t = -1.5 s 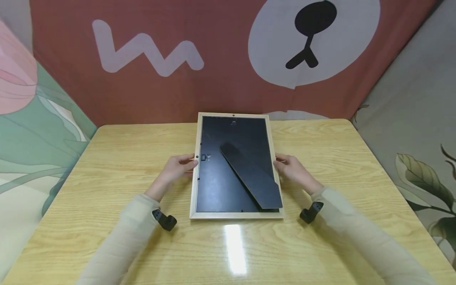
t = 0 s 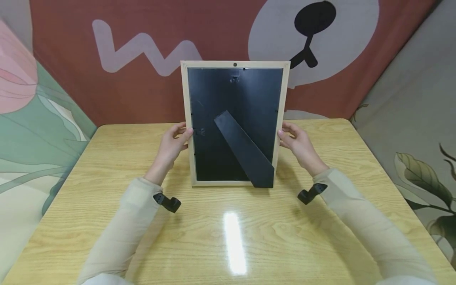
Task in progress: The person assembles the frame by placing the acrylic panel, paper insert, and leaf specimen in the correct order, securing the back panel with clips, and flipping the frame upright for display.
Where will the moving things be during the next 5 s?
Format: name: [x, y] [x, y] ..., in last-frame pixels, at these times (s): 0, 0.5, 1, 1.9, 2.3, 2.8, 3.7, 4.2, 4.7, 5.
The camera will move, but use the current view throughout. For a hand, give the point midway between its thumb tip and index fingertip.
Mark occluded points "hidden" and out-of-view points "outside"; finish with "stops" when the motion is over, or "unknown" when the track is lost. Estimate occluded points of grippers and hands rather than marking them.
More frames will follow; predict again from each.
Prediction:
wooden picture frame with leaf specimen: [234, 129] [236, 123] [236, 119] stops
left hand: [191, 126] [191, 122] [191, 119] [190, 105] [188, 104] [183, 94] [186, 101] [184, 99] [180, 97] [179, 92]
right hand: [281, 126] [282, 120] [280, 117] [268, 127] [254, 141] [253, 142] [254, 148] [253, 153] [251, 156] [251, 158]

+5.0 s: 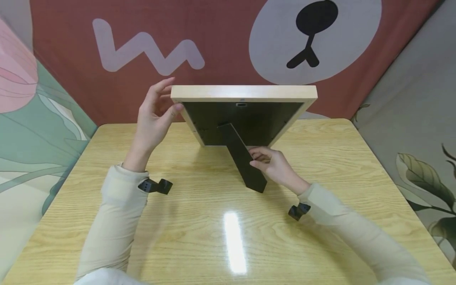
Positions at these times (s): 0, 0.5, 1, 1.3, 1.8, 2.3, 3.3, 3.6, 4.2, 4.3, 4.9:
wooden picture frame with leaf specimen: [240, 120] [240, 121] [241, 125] [243, 128] [244, 131] [242, 133] [242, 139] [241, 139] stops
left hand: [179, 92] [181, 98] [186, 111] [190, 120] [189, 125] [191, 126] [206, 138] [213, 143] [225, 149] [225, 150] [221, 155]
right hand: [251, 158] [245, 164] [241, 171] [239, 175] [240, 176] [254, 166] [278, 134] [283, 130] [288, 123] [286, 124] [277, 129]

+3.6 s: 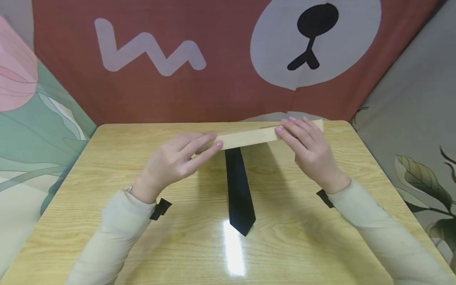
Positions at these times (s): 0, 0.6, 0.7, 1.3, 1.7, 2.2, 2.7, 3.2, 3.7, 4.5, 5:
wooden picture frame with leaf specimen: [244, 139] [241, 137] [241, 137] [241, 137] [241, 138] [241, 137] [242, 136] [240, 136] [236, 136] stops
left hand: [216, 143] [229, 149] [228, 150] [225, 155] [245, 163] [245, 165] [235, 162] [236, 162] [249, 158] [240, 164] [243, 165]
right hand: [286, 130] [290, 123] [288, 125] [279, 129] [288, 122] [279, 128] [259, 146] [263, 143] [279, 132] [271, 152] [278, 145]

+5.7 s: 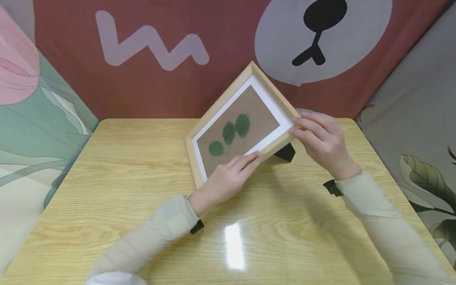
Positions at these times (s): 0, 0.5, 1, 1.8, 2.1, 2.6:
left hand: [256, 161] [252, 165] [253, 168] [267, 170] [268, 169] unknown
right hand: [295, 128] [278, 146] [280, 141] [288, 126] [290, 124] unknown

